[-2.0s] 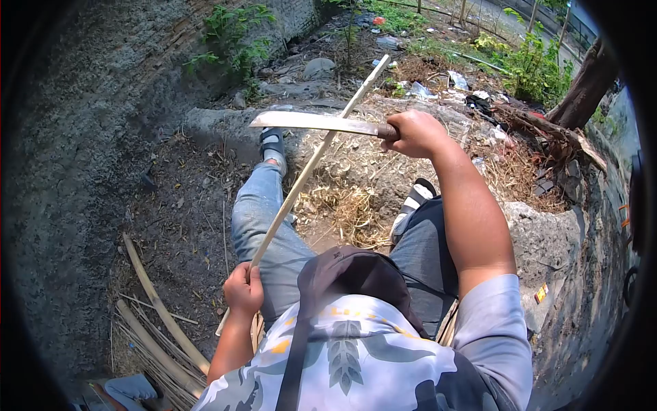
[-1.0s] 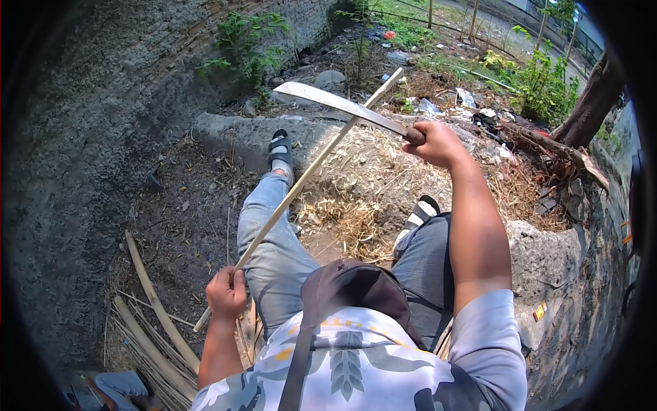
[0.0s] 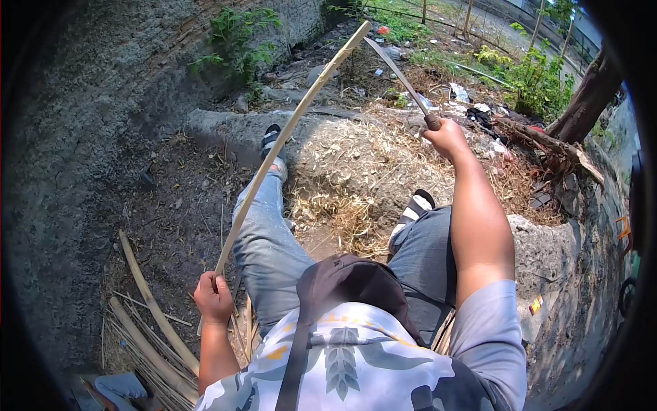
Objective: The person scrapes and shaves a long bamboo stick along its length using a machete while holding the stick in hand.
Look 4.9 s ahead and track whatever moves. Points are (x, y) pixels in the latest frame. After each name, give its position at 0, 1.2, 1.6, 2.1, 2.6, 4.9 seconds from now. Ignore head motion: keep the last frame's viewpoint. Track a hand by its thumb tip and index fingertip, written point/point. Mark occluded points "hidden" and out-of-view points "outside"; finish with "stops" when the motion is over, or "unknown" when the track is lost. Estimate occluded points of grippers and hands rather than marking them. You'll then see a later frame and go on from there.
machete with wooden handle: (406, 83) (425, 87) (363, 94) (343, 115) (343, 129) hidden
long pale bamboo stick: (270, 159) (306, 203) (325, 197) (319, 195) (325, 200) hidden
left hand: (218, 276)/(217, 277) (259, 246)/(255, 246) (284, 239)/(279, 240) (269, 235)/(269, 233) (266, 248)/(260, 227) unknown
right hand: (420, 131)/(430, 130) (400, 112)/(399, 115) (362, 141)/(366, 138) (359, 161)/(363, 158) (362, 167)/(364, 164) unknown

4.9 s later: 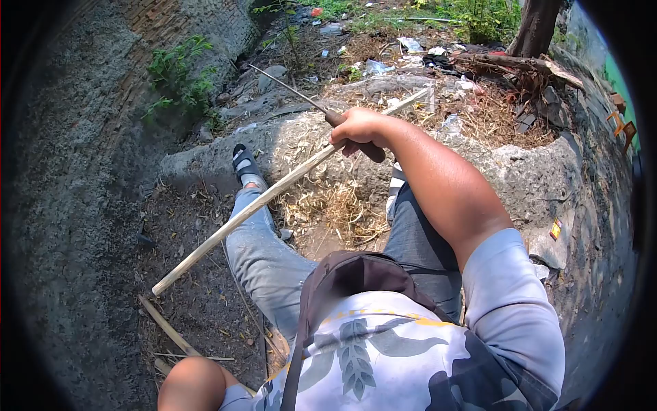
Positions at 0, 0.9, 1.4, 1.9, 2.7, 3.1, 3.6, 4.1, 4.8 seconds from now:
machete with wooden handle: hidden (319, 109) (320, 113) (321, 113) (319, 114) (313, 103) (276, 112) (266, 135) (257, 157)
long pale bamboo stick: hidden (279, 195) (283, 195) (287, 196) (289, 200) (279, 201) (287, 185) (261, 166) (267, 155)

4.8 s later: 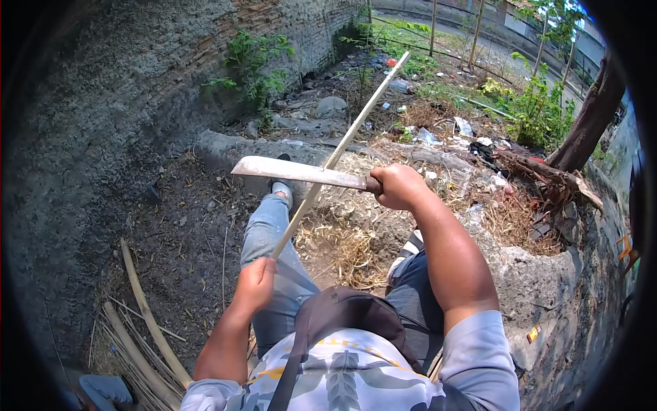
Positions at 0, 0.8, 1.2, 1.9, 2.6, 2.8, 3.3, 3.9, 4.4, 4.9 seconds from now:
machete with wooden handle: (313, 175) (304, 204) (368, 131) (313, 197) (316, 187) (308, 202) (324, 188) (321, 184) (316, 206) (340, 162)
long pale bamboo stick: (322, 177) (326, 187) (308, 196) (322, 193) (315, 200) (317, 201) (312, 202) (321, 201) (327, 212) (307, 201)
left hand: (271, 261)/(273, 271) (271, 263)/(271, 273) (253, 278)/(254, 287) (268, 274)/(269, 285) (263, 277)/(264, 286) (266, 276)/(267, 285) (260, 275)/(261, 285) (264, 278)/(263, 287) (266, 280)/(266, 288) (257, 280)/(259, 290)
right hand: (380, 194)/(377, 187) (371, 203)/(368, 197) (407, 180)/(406, 174) (374, 207)/(372, 203) (374, 203)/(374, 198) (366, 212)/(367, 207) (382, 201)/(381, 196) (375, 203)/(378, 195) (370, 214)/(374, 205) (384, 195)/(390, 186)

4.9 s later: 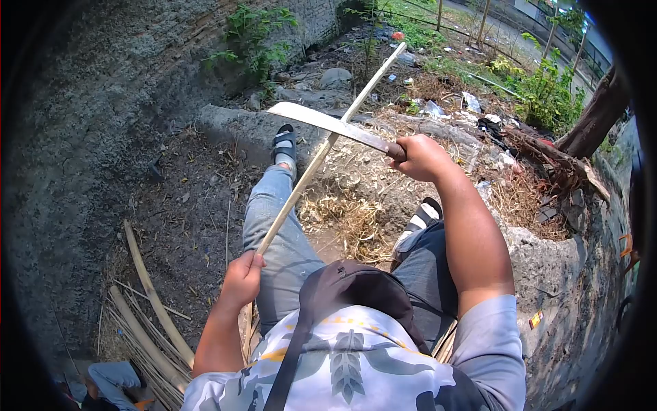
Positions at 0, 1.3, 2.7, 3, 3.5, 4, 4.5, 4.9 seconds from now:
machete with wooden handle: (346, 129) (320, 157) (327, 147) (307, 188) (325, 157) (318, 173) (316, 172) (312, 164)
long pale bamboo stick: (311, 171) (318, 162) (325, 161) (330, 165) (319, 173) (323, 166) (309, 170) (307, 163)
left hand: (259, 255)/(261, 265) (269, 251)/(273, 263) (272, 252)/(275, 262) (272, 254)/(275, 264) (267, 262)/(269, 269) (269, 256)/(272, 266) (259, 259)/(265, 270) (256, 255)/(261, 264)
right hand: (392, 165)/(398, 156) (376, 178)/(383, 168) (380, 175)/(388, 166) (368, 189)/(375, 179) (379, 181)/(388, 172) (374, 186)/(383, 171) (371, 179)/(379, 170) (372, 174)/(379, 166)

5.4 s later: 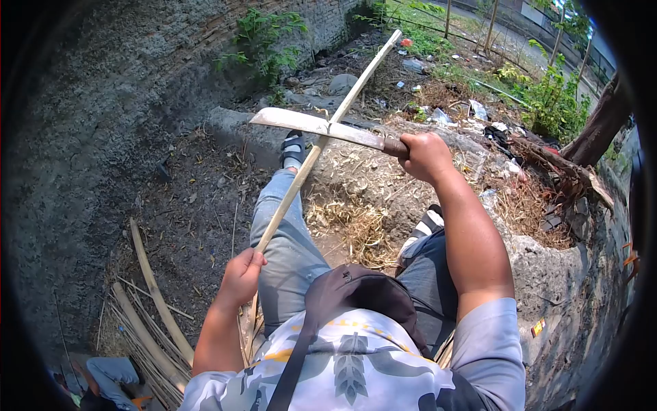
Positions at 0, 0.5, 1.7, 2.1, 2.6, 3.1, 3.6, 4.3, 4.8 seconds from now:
machete with wooden handle: (339, 130) (310, 191) (364, 107) (318, 164) (311, 181) (332, 144) (319, 147) (321, 172) (307, 193)
long pale bamboo stick: (311, 160) (313, 158) (309, 162) (318, 157) (323, 155) (320, 167) (327, 157) (326, 163) (317, 167)
left hand: (258, 254)/(263, 265) (262, 255)/(268, 266) (255, 262)/(260, 272) (268, 262)/(274, 273) (273, 260)/(279, 270) (273, 267)/(280, 273) (272, 266)/(280, 272) stops
right hand: (403, 156)/(404, 149) (376, 179)/(379, 173) (413, 152)/(419, 147) (387, 166)/(391, 159) (383, 178)/(387, 172) (393, 166)/(397, 159) (388, 162)/(390, 158) (391, 171)/(393, 166) (374, 186)/(375, 180)

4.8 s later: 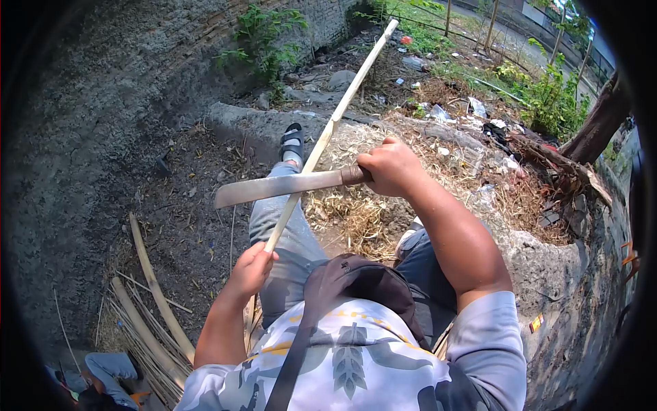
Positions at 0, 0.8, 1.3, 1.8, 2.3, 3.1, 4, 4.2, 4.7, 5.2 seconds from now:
machete with wooden handle: (306, 182) (332, 129) (314, 182) (337, 131) (313, 178) (328, 150) (322, 182) (349, 122) (345, 131) (333, 140)
long pale bamboo stick: (315, 156) (319, 162) (331, 161) (317, 166) (323, 156) (324, 161) (332, 165) (320, 164) (317, 171) (317, 163)
left hand: (268, 251)/(276, 259) (267, 253)/(274, 262) (274, 245)/(280, 256) (261, 251)/(264, 261) (269, 242)/(274, 253) (265, 248)/(268, 259) (271, 249)/(274, 258) (259, 253)/(261, 262) (259, 257)/(262, 266) (252, 258)/(254, 269)
right hand: (371, 175)/(373, 170) (393, 157)/(396, 150) (380, 173)/(379, 171) (399, 160)/(400, 153) (380, 167)/(380, 165) (394, 161)/(393, 156) (384, 176)/(383, 170) (406, 152)/(407, 146) (390, 163)/(399, 156) (400, 150)/(403, 145)

